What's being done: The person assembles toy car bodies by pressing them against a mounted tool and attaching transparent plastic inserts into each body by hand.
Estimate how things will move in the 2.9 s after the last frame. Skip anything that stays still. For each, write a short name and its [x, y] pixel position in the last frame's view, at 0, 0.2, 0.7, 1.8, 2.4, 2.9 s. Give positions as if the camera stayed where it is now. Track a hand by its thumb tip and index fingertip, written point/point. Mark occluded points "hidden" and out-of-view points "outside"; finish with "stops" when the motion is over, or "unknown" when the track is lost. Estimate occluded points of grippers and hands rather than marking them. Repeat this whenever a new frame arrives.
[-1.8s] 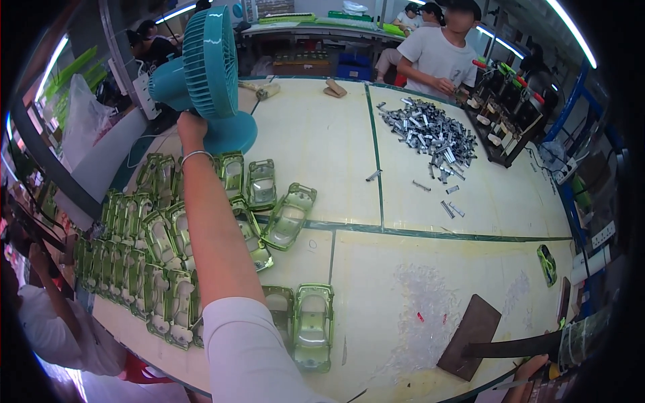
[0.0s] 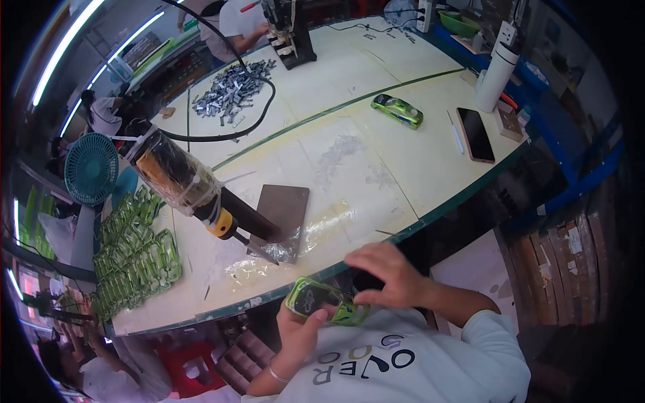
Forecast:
green toy car body: [324, 302] [323, 317] [313, 326] [336, 315] [325, 312] [321, 308]
left hand: [324, 313]/[312, 291] [319, 324]/[308, 306] [313, 331]/[301, 317] [349, 328]/[341, 313] [337, 318]/[329, 302] [328, 328]/[321, 306]
right hand: [360, 293]/[354, 258] [402, 190]/[403, 181] [402, 184]/[406, 181] [351, 303]/[352, 300] [342, 329]/[330, 285] [325, 330]/[307, 316]

